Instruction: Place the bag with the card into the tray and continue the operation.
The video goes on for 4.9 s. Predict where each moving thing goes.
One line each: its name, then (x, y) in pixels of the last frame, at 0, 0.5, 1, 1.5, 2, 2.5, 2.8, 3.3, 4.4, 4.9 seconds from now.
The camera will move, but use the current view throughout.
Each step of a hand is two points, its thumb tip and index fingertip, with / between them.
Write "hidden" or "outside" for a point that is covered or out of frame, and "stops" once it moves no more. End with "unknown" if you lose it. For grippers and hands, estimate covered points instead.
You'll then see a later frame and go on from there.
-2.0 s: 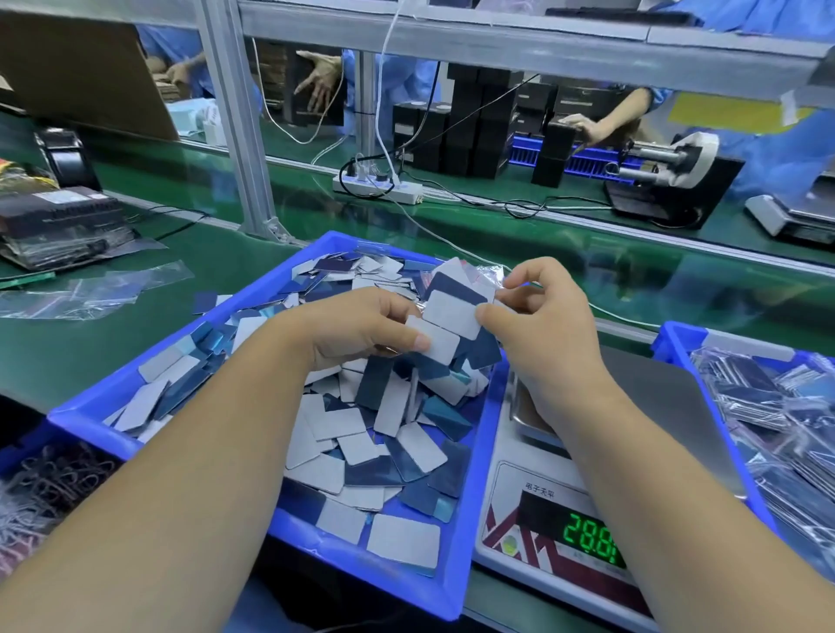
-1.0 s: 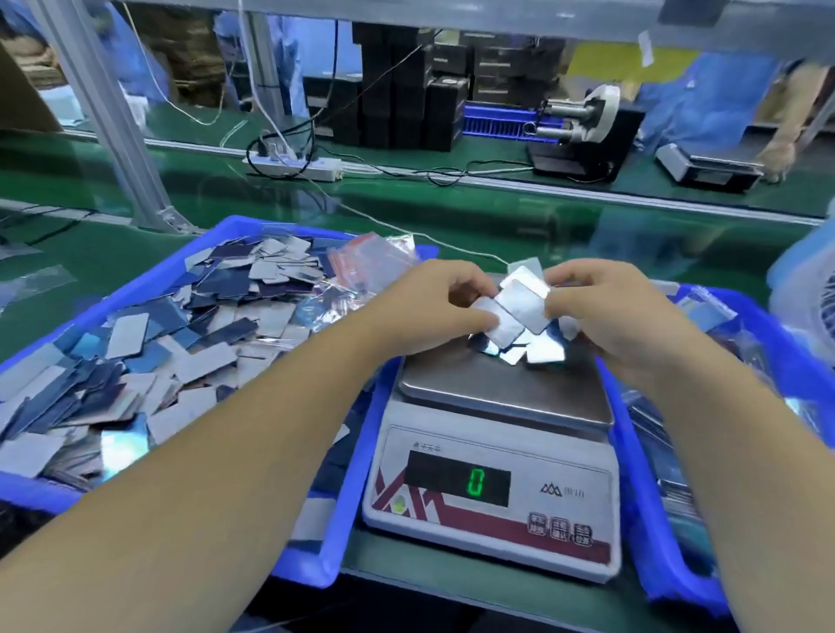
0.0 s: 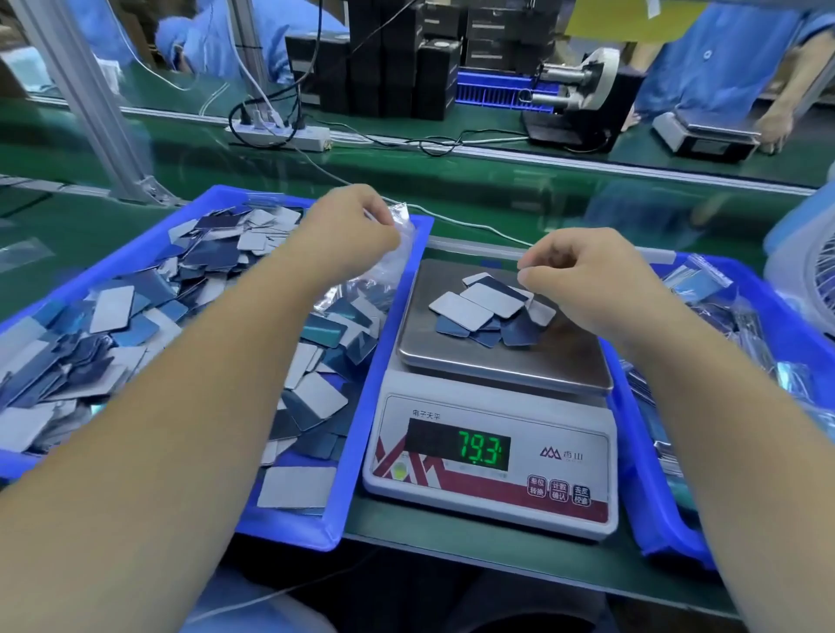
bunch of blue and grey cards: (492, 311) (492, 311) (492, 311) (502, 310) (500, 311) (508, 296) (508, 288) (502, 273) (498, 266) (485, 265)
left hand: (387, 232)/(394, 229) (363, 385)/(373, 360) (408, 297)/(407, 275) (490, 338)/(500, 274) (494, 343)/(460, 301) (499, 335)/(498, 272) (497, 328)/(503, 265) (490, 302)/(516, 235) (491, 283)/(506, 244) (487, 282)/(497, 241)
right hand: (521, 271)/(521, 276) (514, 274)/(510, 281) (511, 268)/(526, 267) (497, 317)/(527, 295) (497, 328)/(521, 306) (498, 319)/(505, 284) (501, 309)/(499, 262) (486, 303)/(482, 253) (526, 241)/(535, 276) (500, 277)/(508, 277)

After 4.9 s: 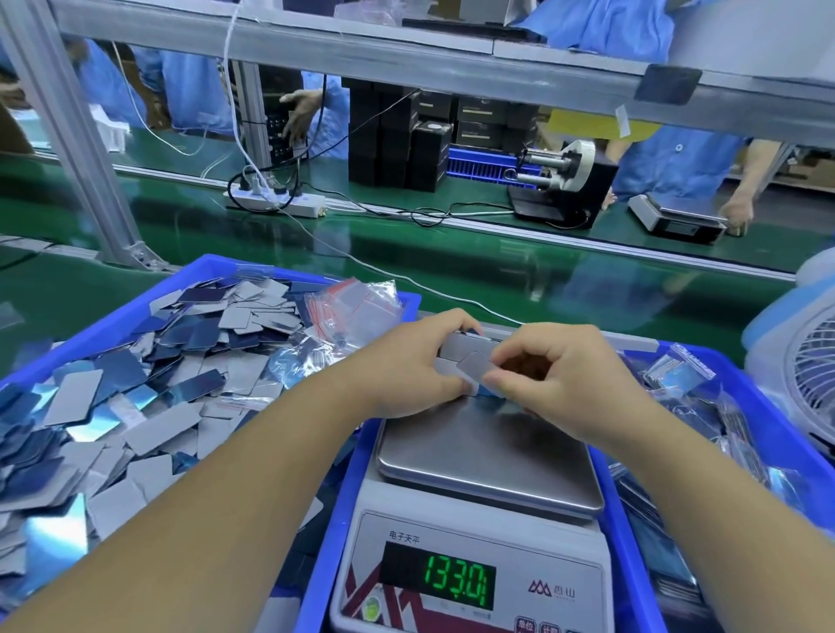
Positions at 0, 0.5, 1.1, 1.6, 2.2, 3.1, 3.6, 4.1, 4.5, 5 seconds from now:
bunch of blue and grey cards: (471, 362) (473, 364) (467, 363) (475, 366) (473, 363) (486, 365) (493, 366) (493, 367) (483, 363) (474, 370)
single shiny blue card: hidden hidden hidden hidden hidden hidden hidden hidden (477, 345) (440, 319)
left hand: (473, 379)/(484, 339) (473, 385)/(487, 338) (465, 390)/(481, 328) (456, 384)/(493, 326) (468, 366)/(485, 338) (458, 371)/(500, 314) (472, 390)/(494, 296) (475, 353)/(481, 345) (463, 338)/(466, 340) (434, 303)/(436, 301)
right hand: (487, 377)/(495, 380) (507, 387)/(478, 372) (476, 395)/(459, 375) (484, 376)/(494, 357) (549, 302)/(567, 302) (481, 380)/(471, 364) (476, 381)/(463, 358) (482, 379)/(475, 361) (481, 370)/(483, 367) (484, 376)/(477, 369)

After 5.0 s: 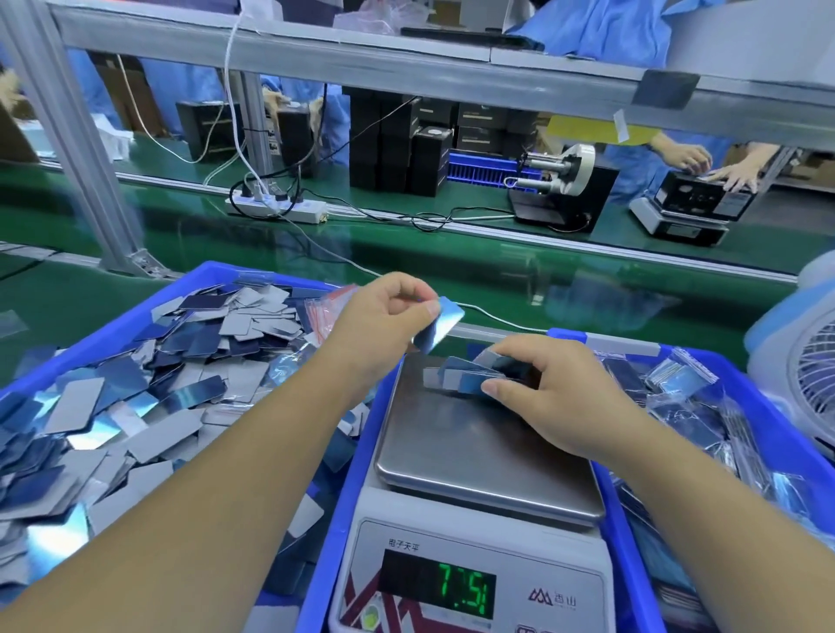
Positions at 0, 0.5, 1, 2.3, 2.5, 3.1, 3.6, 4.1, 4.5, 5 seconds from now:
bunch of blue and grey cards: (472, 375) (489, 366) (487, 374) (478, 375) (480, 376) (484, 380) (501, 388) (474, 390) (476, 390) (487, 351)
small clear zip bag: hidden hidden hidden hidden hidden hidden hidden (365, 320) (362, 326) (419, 309)
left hand: (432, 307)/(434, 306) (477, 353)/(462, 378) (479, 390)/(460, 387) (470, 394)/(487, 368) (468, 392)/(484, 370) (469, 355)/(490, 316) (497, 351)/(513, 341) (353, 344)/(347, 344) (345, 362)/(339, 371) (412, 300)/(403, 303)
right hand: (483, 381)/(476, 373) (483, 375)/(479, 356) (507, 361)/(477, 345) (498, 382)/(505, 379) (499, 388)/(509, 355) (472, 392)/(475, 377) (467, 399)/(463, 396) (463, 400)/(463, 387) (464, 397)/(462, 383) (479, 360)/(478, 347)

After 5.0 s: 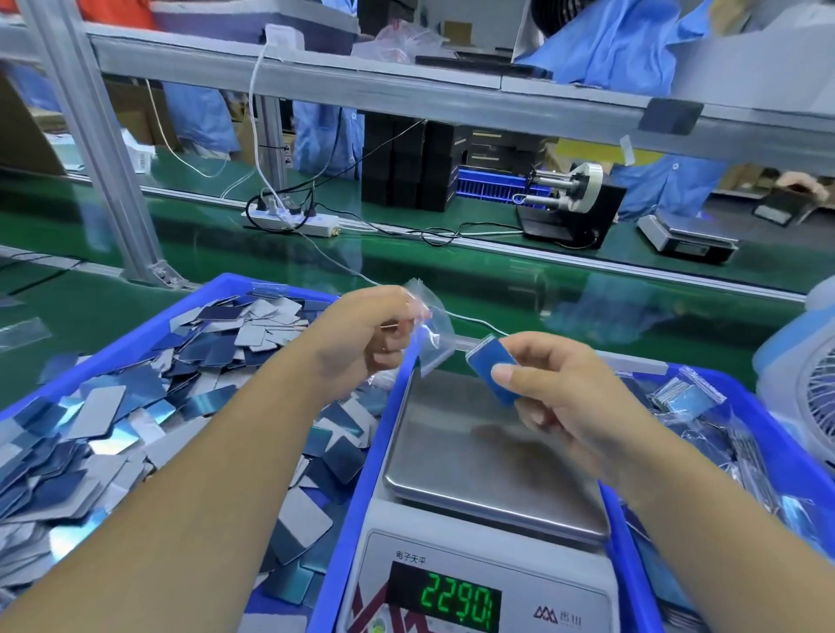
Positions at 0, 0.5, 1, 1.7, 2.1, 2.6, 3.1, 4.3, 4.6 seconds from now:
bunch of blue and grey cards: (494, 368) (500, 358) (493, 361) (490, 364) (494, 360) (483, 408) (494, 362) (489, 359) (484, 339)
small clear zip bag: (429, 326) (455, 326) (445, 328) (440, 348) (432, 313) (440, 332) (432, 325) (460, 318) (448, 298)
left hand: (423, 317)/(414, 320) (457, 334)/(466, 345) (475, 371)/(471, 379) (465, 376)/(464, 377) (456, 314)/(415, 358) (462, 331)/(455, 371) (470, 326)/(453, 358) (481, 358)/(479, 346) (474, 335)/(477, 331)
right hand: (487, 377)/(486, 365) (496, 368)/(486, 351) (492, 366)/(481, 347) (487, 368)/(480, 351) (490, 367)/(488, 349) (472, 414)/(462, 401) (490, 362)/(488, 355) (482, 369)/(498, 341) (496, 361)/(505, 357)

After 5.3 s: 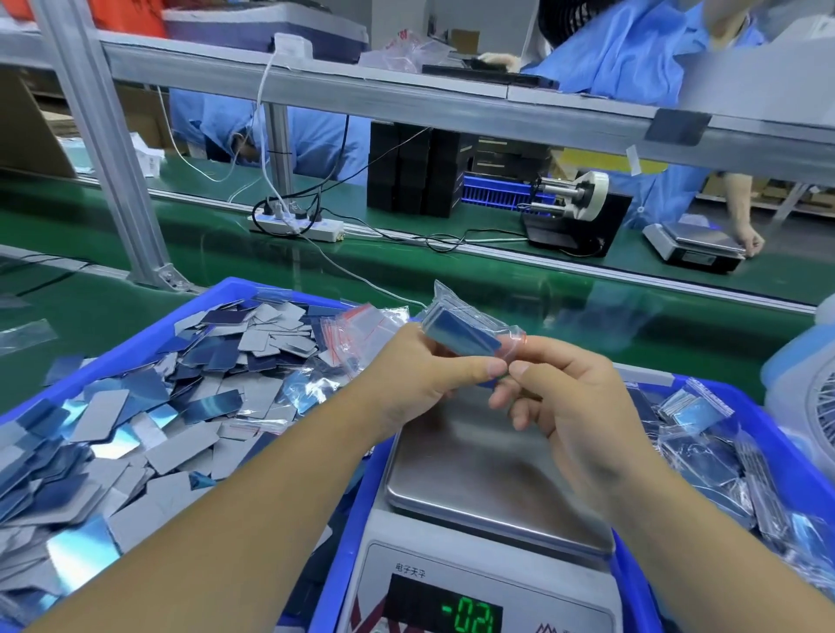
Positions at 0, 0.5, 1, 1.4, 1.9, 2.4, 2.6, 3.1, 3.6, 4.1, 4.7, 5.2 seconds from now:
bunch of blue and grey cards: (462, 335) (490, 400) (490, 402) (489, 401) (493, 409) (490, 412) (485, 415) (499, 424) (495, 424) (492, 430) (567, 405) hidden
small clear zip bag: (466, 328) (485, 387) (489, 390) (487, 389) (490, 396) (487, 400) (484, 402) (496, 411) (491, 420) (489, 426) (561, 406) hidden
left hand: (502, 367)/(507, 351) (498, 393)/(515, 358) (477, 359)/(491, 362) (475, 360)/(477, 364) (489, 369)/(490, 372) (500, 377)/(500, 373) (498, 375)/(499, 374) (476, 378)/(475, 384) (449, 349)/(451, 368) (453, 358)/(453, 381) (562, 355)/(559, 373) (733, 515)/(752, 526)
right hand: (503, 366)/(492, 355) (501, 372)/(501, 370) (513, 368)/(516, 359) (514, 369)/(528, 351) (512, 369)/(525, 357) (506, 372)/(524, 362) (500, 379)/(524, 366) (516, 382)/(554, 367) (521, 379)/(523, 385) (475, 419)/(485, 397) (556, 431)/(541, 408) (713, 526)/(731, 542)

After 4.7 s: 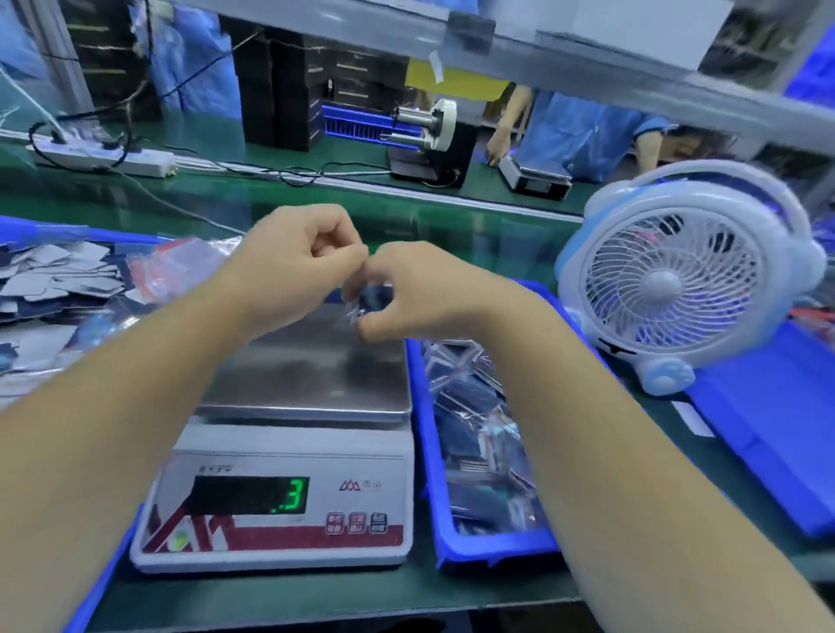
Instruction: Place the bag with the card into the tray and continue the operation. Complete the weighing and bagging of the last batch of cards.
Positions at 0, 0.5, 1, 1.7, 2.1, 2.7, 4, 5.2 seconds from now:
handful of blue and grey cards: hidden hidden hidden (90, 415) (61, 441) outside (98, 453) (65, 491)
left hand: (359, 251)/(352, 267) (492, 362)/(503, 367) (237, 328)/(234, 342) (70, 457)/(134, 370) (62, 462)/(71, 409) (22, 441)/(29, 402) (128, 465)/(167, 389) (70, 523)/(88, 475)
right hand: (357, 322)/(347, 305) (489, 378)/(505, 389) (267, 365)/(277, 358) (212, 340)/(201, 343) (209, 342)/(196, 346) (200, 345)/(182, 354) (201, 354)/(192, 359) (199, 359)/(192, 365)

